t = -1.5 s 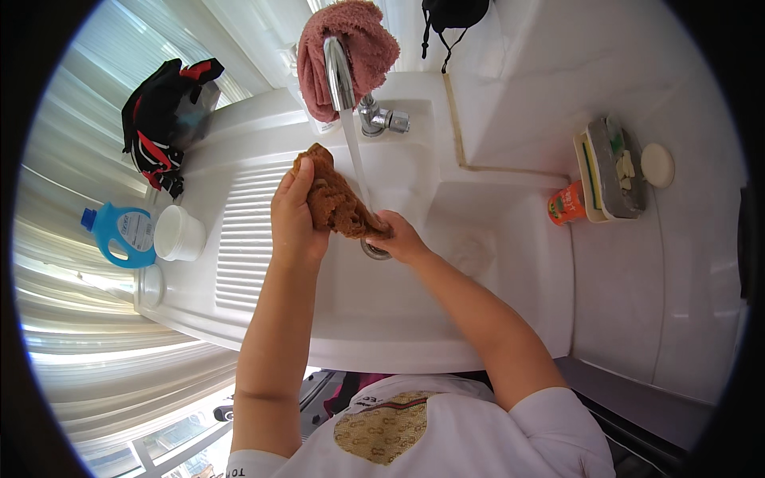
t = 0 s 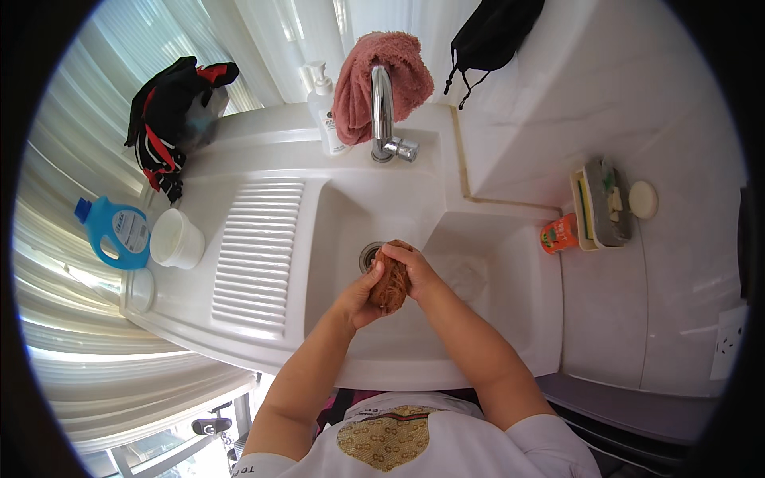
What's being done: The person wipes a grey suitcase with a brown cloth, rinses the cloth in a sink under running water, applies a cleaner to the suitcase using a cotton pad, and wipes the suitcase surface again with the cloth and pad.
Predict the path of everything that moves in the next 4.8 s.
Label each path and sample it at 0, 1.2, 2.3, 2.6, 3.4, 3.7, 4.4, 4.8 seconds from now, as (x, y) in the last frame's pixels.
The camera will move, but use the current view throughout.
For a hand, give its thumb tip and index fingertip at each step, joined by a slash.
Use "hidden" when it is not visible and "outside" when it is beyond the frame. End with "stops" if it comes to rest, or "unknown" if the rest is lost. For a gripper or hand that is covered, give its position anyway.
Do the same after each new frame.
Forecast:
brown cloth: (390, 282) (386, 280) (391, 284) (389, 308) (388, 289) (388, 283) (313, 287) (278, 337)
left hand: (385, 262)/(395, 266) (396, 288)/(408, 277) (397, 314)/(408, 306) (413, 329)/(399, 322) (404, 316)/(394, 314) (405, 299)/(395, 296) (275, 286)/(291, 265) (247, 350)/(252, 313)
right hand: (387, 243)/(380, 242) (383, 247)/(373, 237) (383, 248)/(363, 238) (364, 272)/(380, 289) (377, 274)/(381, 287) (370, 246)/(380, 265) (374, 299)/(357, 272) (348, 348)/(331, 326)

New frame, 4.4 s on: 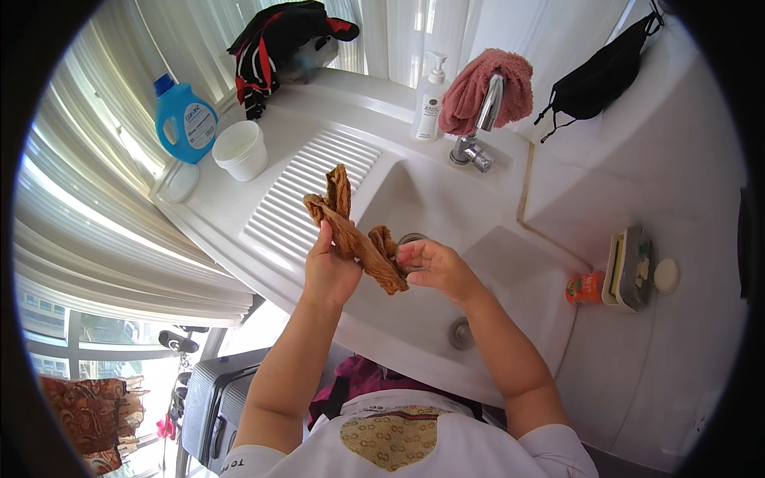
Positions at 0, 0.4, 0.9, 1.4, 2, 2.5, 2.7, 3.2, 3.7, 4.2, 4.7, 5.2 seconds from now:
brown cloth: (356, 239) (308, 266) (276, 358) (357, 304) (369, 289) (372, 292) (373, 292) (377, 292) (259, 375) (217, 466) (212, 471) (213, 453)
white cotton pad: (485, 300) (485, 300) (485, 300) (480, 301) (443, 232) (436, 245) (432, 243) (372, 270) (288, 305) (203, 413) (185, 416) (199, 420)
left hand: (322, 223)/(344, 212) (273, 263)/(294, 233) (244, 340)/(278, 318) (323, 283)/(355, 268) (341, 269)/(369, 259) (345, 271)/(375, 264) (347, 272)/(375, 263) (352, 270)/(381, 265) (236, 372)/(255, 356) (208, 471)/(210, 460) (205, 474)/(204, 466) (216, 455)/(214, 457)
right hand: (408, 272)/(401, 244) (369, 303)/(359, 279) (288, 350)/(284, 343) (468, 302)/(481, 293) (446, 212)/(445, 216) (452, 213)/(443, 230) (432, 219)/(427, 228) (456, 216)/(446, 233) (301, 284)/(298, 269) (207, 399)/(204, 392) (193, 397)/(188, 392) (208, 408)/(203, 411)

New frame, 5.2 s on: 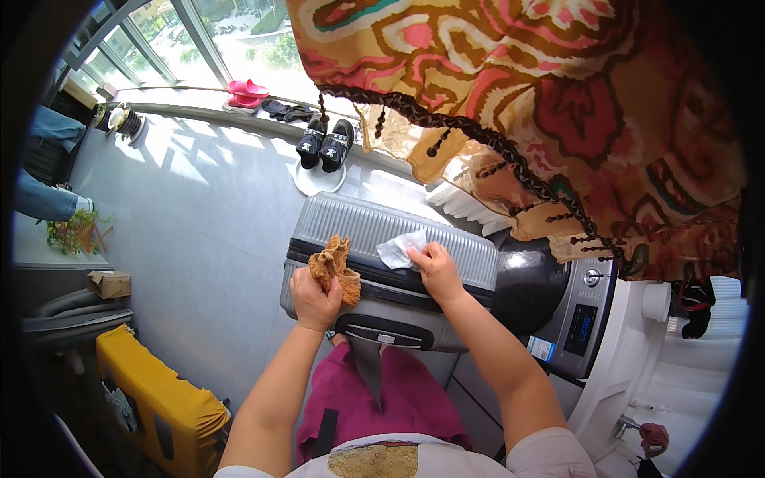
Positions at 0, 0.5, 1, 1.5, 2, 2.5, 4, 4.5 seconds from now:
white cotton pad: (400, 249) (401, 221) (376, 241) (388, 223) (393, 209) (392, 218) (396, 224) (402, 224)
right hand: (419, 256)/(411, 247) (405, 247)/(405, 231) (380, 243)/(384, 245) (387, 243)/(384, 230) (388, 237)/(390, 219) (392, 241)/(394, 224) (399, 234)/(402, 234) (398, 234)/(398, 233)

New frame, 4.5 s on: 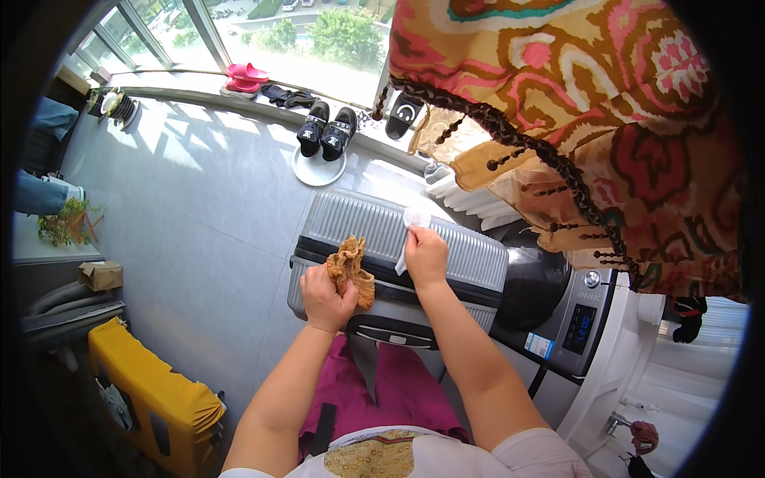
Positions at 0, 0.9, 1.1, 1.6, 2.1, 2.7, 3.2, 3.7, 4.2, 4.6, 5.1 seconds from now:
white cotton pad: (415, 221) (409, 232) (390, 208) (473, 225) (411, 213) (407, 239) (458, 244) (455, 258) (458, 242) (457, 263) (459, 246)
right hand: (411, 231)/(410, 230) (402, 242)/(402, 238) (388, 235)/(382, 218) (471, 235)/(469, 232) (427, 226)/(414, 215) (405, 263)/(408, 253) (457, 252)/(458, 254) (452, 266)/(453, 265) (459, 251)/(457, 251) (450, 275)/(452, 261) (449, 263)/(447, 252)

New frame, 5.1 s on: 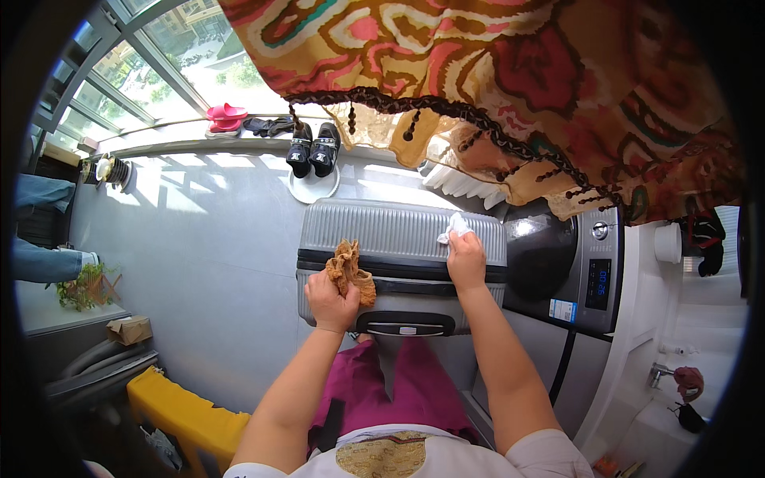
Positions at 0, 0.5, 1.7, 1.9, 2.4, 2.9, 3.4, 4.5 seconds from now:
brown cloth: (349, 271) (352, 275) (392, 290) (378, 321) (347, 412) (322, 450) (389, 428) (419, 249)
white cotton pad: (454, 227) (359, 210) (416, 269) (394, 293) (338, 379) (339, 432) (400, 391) (388, 235)
grey ribbed suitcase: (400, 268) (398, 269) (382, 266) (368, 286) (332, 364) (324, 399) (307, 413) (307, 413)
left hand: (350, 284)/(342, 270) (355, 285)/(345, 277) (394, 304)/(376, 284) (383, 335)/(360, 321) (354, 416)/(331, 414) (330, 456)/(314, 454) (384, 435)/(376, 422) (398, 230)/(395, 235)
right hand: (448, 246)/(444, 236) (369, 224)/(366, 208) (424, 298)/(412, 285) (412, 318)/(396, 311) (360, 392)/(351, 391) (352, 435)/(346, 434) (411, 391)/(402, 381) (425, 243)/(424, 236)

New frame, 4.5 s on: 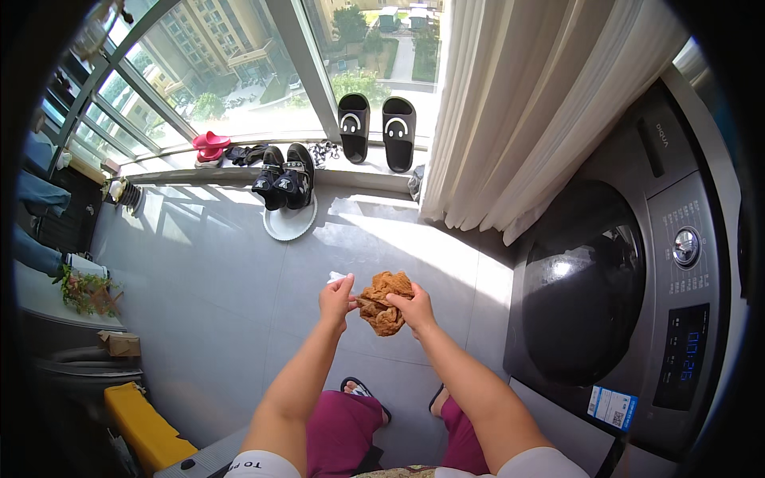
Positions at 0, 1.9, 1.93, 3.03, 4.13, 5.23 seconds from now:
brown cloth: (384, 302) (343, 230) (364, 223) (363, 301) (356, 295) hidden
white cotton pad: (337, 280) (299, 319) (298, 321) (312, 304) (328, 281) hidden
left hand: (350, 274)/(352, 280) (289, 312)/(294, 314) (290, 313)/(294, 315) (302, 298)/(307, 297) (323, 267)/(327, 271) unknown
right hand: (391, 294)/(395, 284) (343, 241)/(343, 231) (357, 236)/(359, 226) (365, 325)/(363, 311) (360, 285)/(362, 272) unknown

